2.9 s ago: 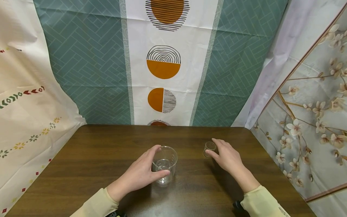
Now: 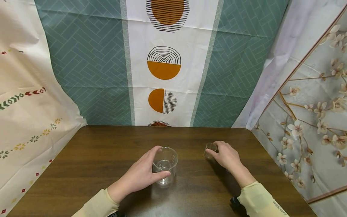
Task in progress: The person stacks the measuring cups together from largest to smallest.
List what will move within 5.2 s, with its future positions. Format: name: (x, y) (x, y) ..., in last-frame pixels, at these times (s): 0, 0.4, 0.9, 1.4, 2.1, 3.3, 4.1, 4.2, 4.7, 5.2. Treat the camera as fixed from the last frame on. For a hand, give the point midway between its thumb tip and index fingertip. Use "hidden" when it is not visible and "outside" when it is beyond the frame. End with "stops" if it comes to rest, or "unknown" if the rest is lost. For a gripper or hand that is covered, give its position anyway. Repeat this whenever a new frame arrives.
small clear glass measuring cup: (210, 151) (210, 151) (209, 151) (207, 150) (203, 149) (198, 149) (195, 149) (195, 149) (193, 149) (192, 147)
right hand: (209, 148) (208, 149) (207, 148) (205, 147) (202, 146) (197, 147) (193, 147) (193, 147) (191, 146) (190, 145)

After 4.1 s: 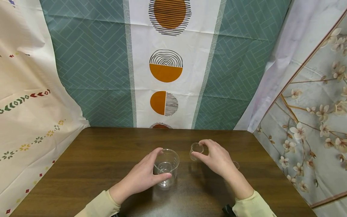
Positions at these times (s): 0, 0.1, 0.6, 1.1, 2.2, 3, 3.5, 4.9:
small clear glass measuring cup: (196, 151) (196, 151) (194, 150) (193, 149) (187, 147) (180, 147) (175, 149) (169, 158)
right hand: (194, 149) (194, 149) (193, 148) (191, 147) (184, 144) (177, 145) (172, 146) (166, 156)

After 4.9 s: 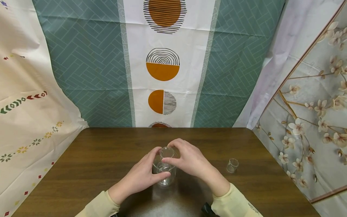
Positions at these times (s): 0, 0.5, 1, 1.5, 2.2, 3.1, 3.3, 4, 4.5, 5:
small clear glass measuring cup: (167, 157) (166, 158) (165, 159) (166, 159) (166, 160) (164, 163) (164, 163) (164, 165) stops
right hand: (164, 155) (163, 157) (162, 158) (161, 156) (162, 158) (161, 163) (161, 163) stops

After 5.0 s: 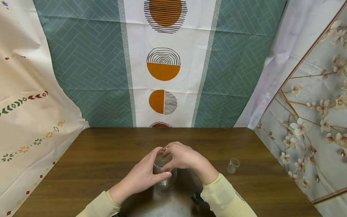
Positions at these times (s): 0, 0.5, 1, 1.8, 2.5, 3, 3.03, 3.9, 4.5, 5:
right hand: (161, 166) (161, 166) (162, 164) (162, 158) (162, 153) (165, 148) (165, 148) (171, 146) (176, 146) (180, 148)

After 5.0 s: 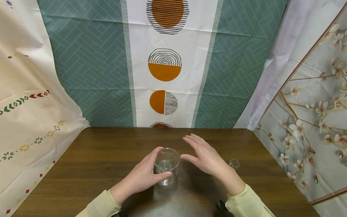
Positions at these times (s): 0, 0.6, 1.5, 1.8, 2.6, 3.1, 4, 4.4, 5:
right hand: (181, 148) (185, 147) (193, 151) (198, 152) (207, 155) (209, 159) (217, 161) (222, 163) (223, 166)

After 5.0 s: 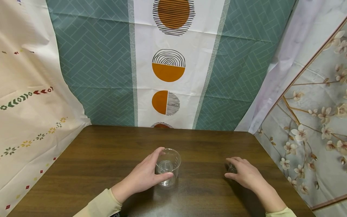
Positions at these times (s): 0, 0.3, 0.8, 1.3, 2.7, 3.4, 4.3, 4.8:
tiny clear glass measuring cup: (232, 169) (230, 169) (225, 168) (220, 167) (223, 170) stops
right hand: (224, 168) (223, 168) (216, 167) (210, 168) (218, 171) stops

